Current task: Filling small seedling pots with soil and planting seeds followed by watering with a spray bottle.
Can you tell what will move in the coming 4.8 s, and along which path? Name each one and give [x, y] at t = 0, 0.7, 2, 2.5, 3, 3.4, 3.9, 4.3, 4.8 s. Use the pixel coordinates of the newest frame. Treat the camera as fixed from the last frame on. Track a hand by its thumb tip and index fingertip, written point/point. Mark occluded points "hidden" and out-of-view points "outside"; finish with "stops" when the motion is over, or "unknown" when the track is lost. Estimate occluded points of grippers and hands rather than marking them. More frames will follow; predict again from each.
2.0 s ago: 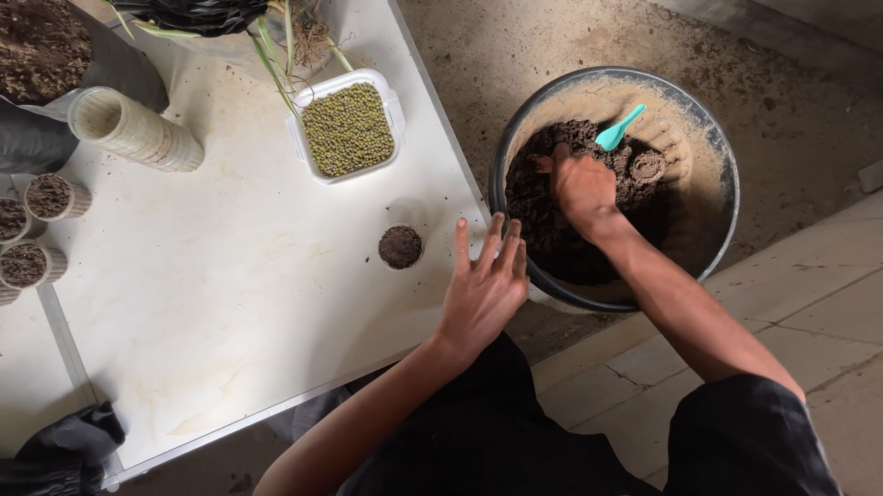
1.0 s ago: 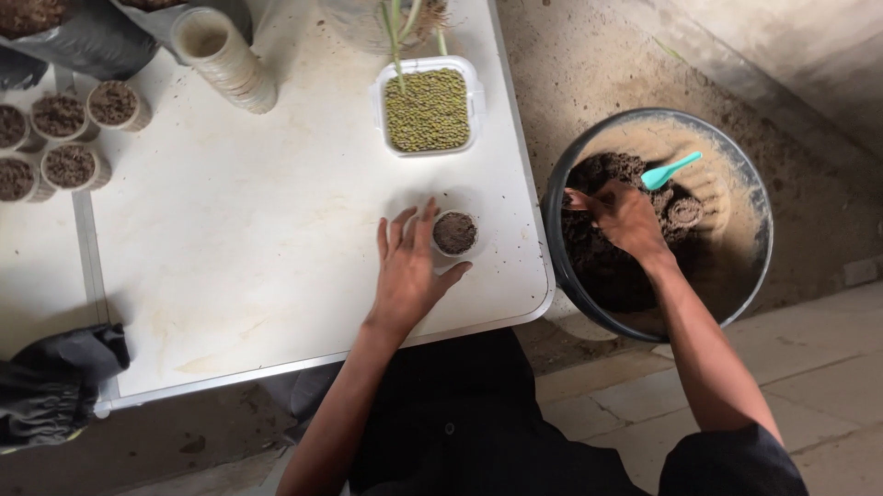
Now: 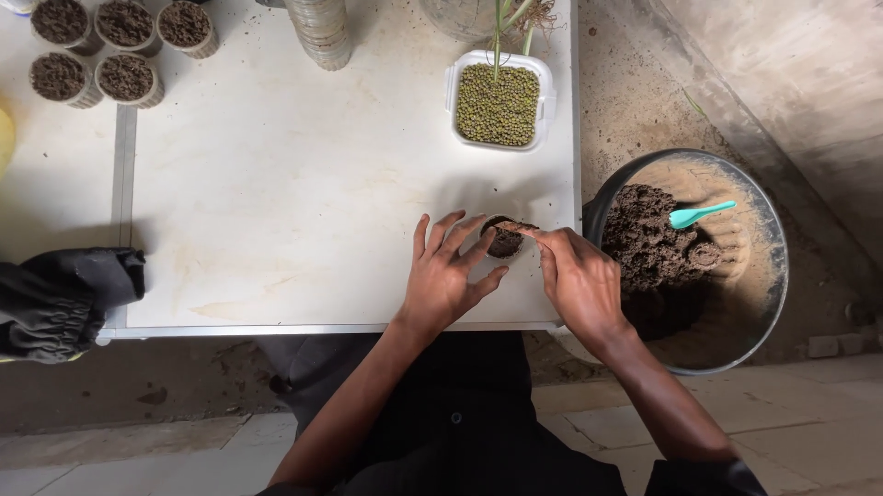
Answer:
left hand: [502, 269]/[494, 235] [499, 262]/[483, 212] [500, 270]/[497, 225] [503, 273]/[504, 252] [494, 264]/[490, 248] [495, 264]/[490, 230] [493, 261]/[489, 232] [496, 265]/[483, 216] [497, 265]/[483, 217]
right hand: [542, 244]/[537, 241] [549, 235]/[544, 240] [556, 226]/[549, 234] [550, 222]/[544, 229] [549, 228]/[544, 235] [564, 227]/[559, 232] [550, 221]/[542, 228] [544, 221]/[540, 228] [543, 231]/[536, 240]

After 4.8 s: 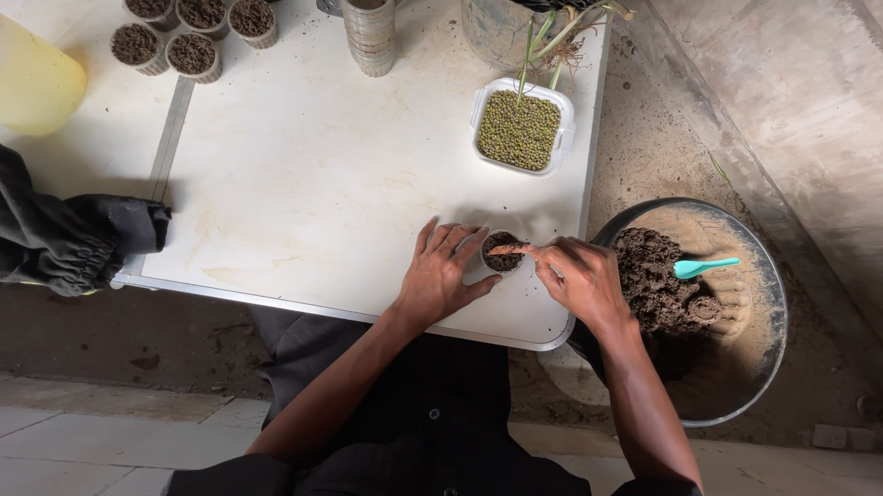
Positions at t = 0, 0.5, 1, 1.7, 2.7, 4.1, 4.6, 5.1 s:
small clear plastic cup of soil: [502, 251] [502, 251] [504, 252] [406, 232] [281, 201] [283, 193] stops
pink plastic spoon: [519, 249] [528, 246] [545, 232] [619, 301] [607, 301] stops
spray bottle with yellow nozzle: [35, 80] [35, 80] [35, 80] [35, 80] [35, 80] [128, 141] [307, 269] [296, 302]
left hand: [493, 278]/[487, 229] [493, 280]/[487, 230] [499, 284]/[486, 214] [424, 251]/[393, 181] [324, 226]/[281, 158] outside [197, 269]/[210, 228] [188, 297]/[192, 265]
right hand: [542, 252]/[533, 258] [552, 250]/[544, 255] [565, 243]/[558, 241] [635, 282]/[651, 279] [363, 217]/[358, 212] [297, 256]/[290, 220] [226, 361]/[220, 340] unknown

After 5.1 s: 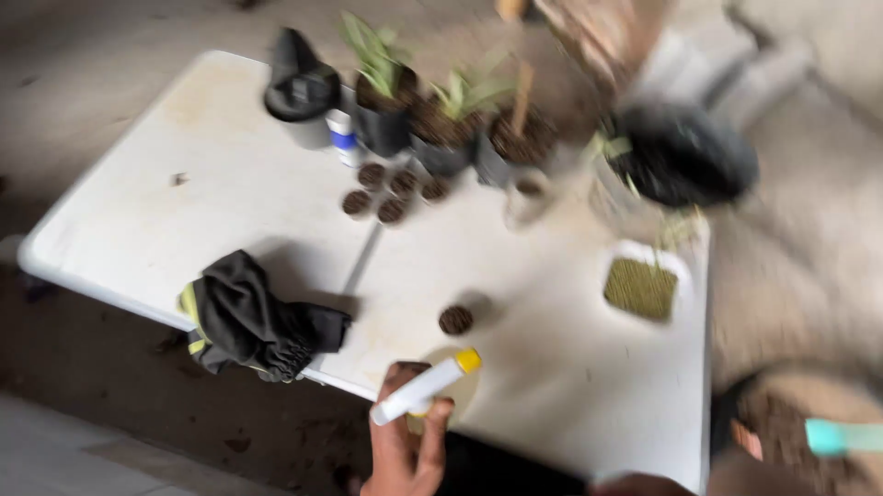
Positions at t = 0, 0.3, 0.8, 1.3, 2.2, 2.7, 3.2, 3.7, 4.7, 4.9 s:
small clear plastic cup of soil: [455, 321] [455, 321] [455, 321] [455, 321] [455, 321] [449, 293] [457, 264] stops
spray bottle with yellow nozzle: [436, 400] [446, 383] [475, 387] [450, 407] [570, 386] [564, 388] [593, 431] [522, 393] [502, 380] [498, 379]
left hand: [431, 400]/[421, 372] [444, 395]/[434, 364] [480, 404]/[469, 372] [452, 427]/[445, 397] [495, 391]/[458, 339] [458, 308]/[418, 269] [520, 381]/[561, 382] [513, 356]/[520, 355] [499, 349]/[510, 336] [497, 348]/[510, 335]

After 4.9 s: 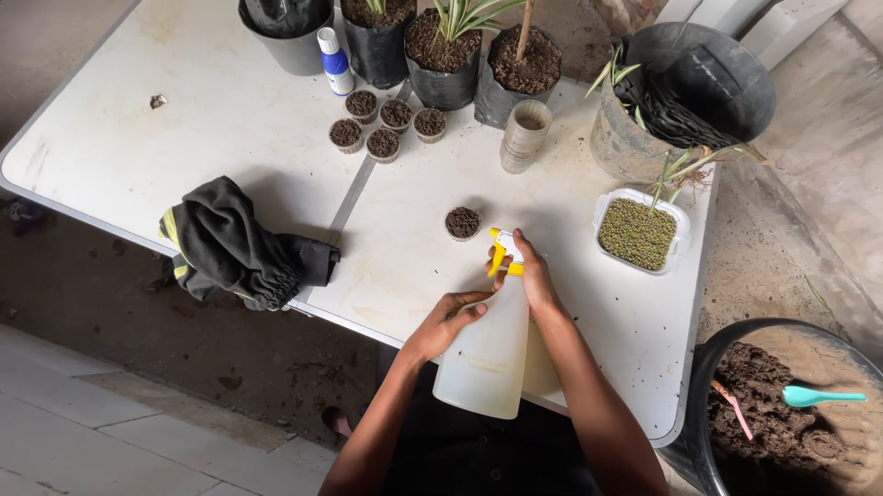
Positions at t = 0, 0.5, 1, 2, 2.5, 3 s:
right hand: [519, 228]/[494, 243] [521, 231]/[498, 243] [522, 232]/[510, 241] [534, 238]/[506, 247] stops

